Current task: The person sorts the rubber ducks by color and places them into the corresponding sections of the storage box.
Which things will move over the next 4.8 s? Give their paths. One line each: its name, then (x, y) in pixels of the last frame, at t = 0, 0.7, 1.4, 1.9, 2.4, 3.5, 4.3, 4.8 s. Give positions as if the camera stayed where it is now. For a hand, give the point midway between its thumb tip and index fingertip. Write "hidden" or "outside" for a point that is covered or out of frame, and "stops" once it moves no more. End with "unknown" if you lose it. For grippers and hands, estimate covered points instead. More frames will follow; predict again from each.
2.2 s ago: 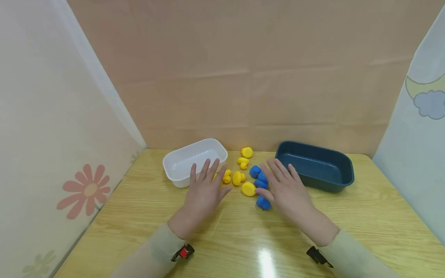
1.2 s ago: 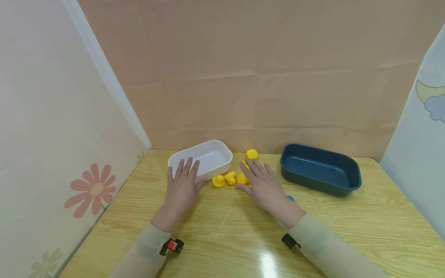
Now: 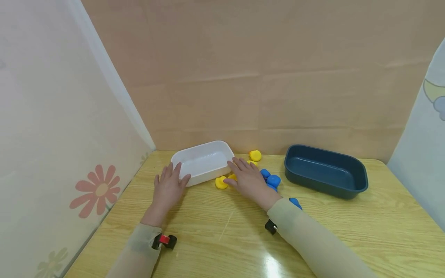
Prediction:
yellow rubber duck: (252, 164) (252, 164) (252, 164) (252, 164) (252, 164) (251, 166) (243, 152) (228, 152)
left hand: (186, 171) (185, 163) (186, 158) stops
right hand: (229, 173) (229, 180) (238, 171) (252, 157) (254, 160) (255, 169) (248, 155) (231, 156)

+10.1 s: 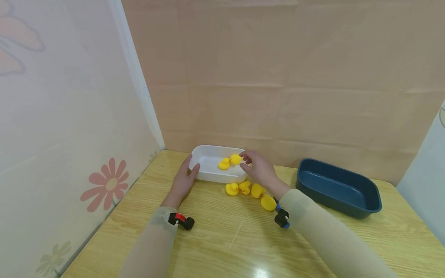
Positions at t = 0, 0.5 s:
right hand: (244, 161) (253, 168)

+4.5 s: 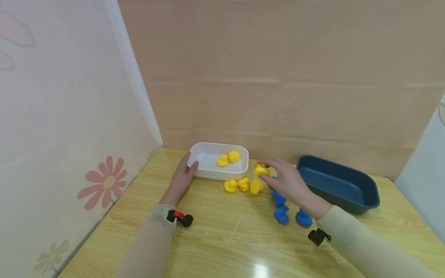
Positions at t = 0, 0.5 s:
yellow rubber duck: (262, 170) (253, 154)
right hand: (262, 171) (253, 155)

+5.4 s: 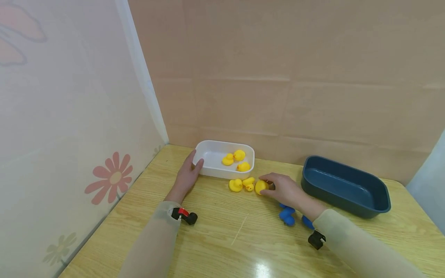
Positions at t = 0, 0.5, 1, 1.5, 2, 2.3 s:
yellow rubber duck: (261, 187) (262, 187) (259, 184) (260, 183) (256, 169) (248, 161)
right hand: (264, 187) (264, 186) (262, 183) (262, 183) (258, 169) (250, 161)

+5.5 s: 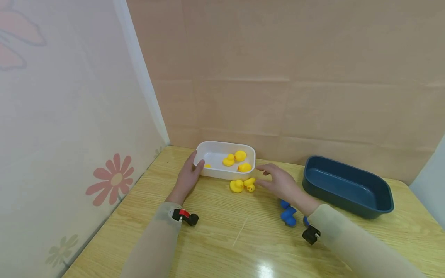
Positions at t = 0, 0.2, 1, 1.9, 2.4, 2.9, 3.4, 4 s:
yellow rubber duck: (250, 185) (250, 185) (250, 185) (250, 184) (250, 186) (251, 184) (252, 172) (248, 160)
right hand: (260, 176) (260, 176) (256, 178) (251, 187) (252, 191) (255, 188) (254, 174) (250, 162)

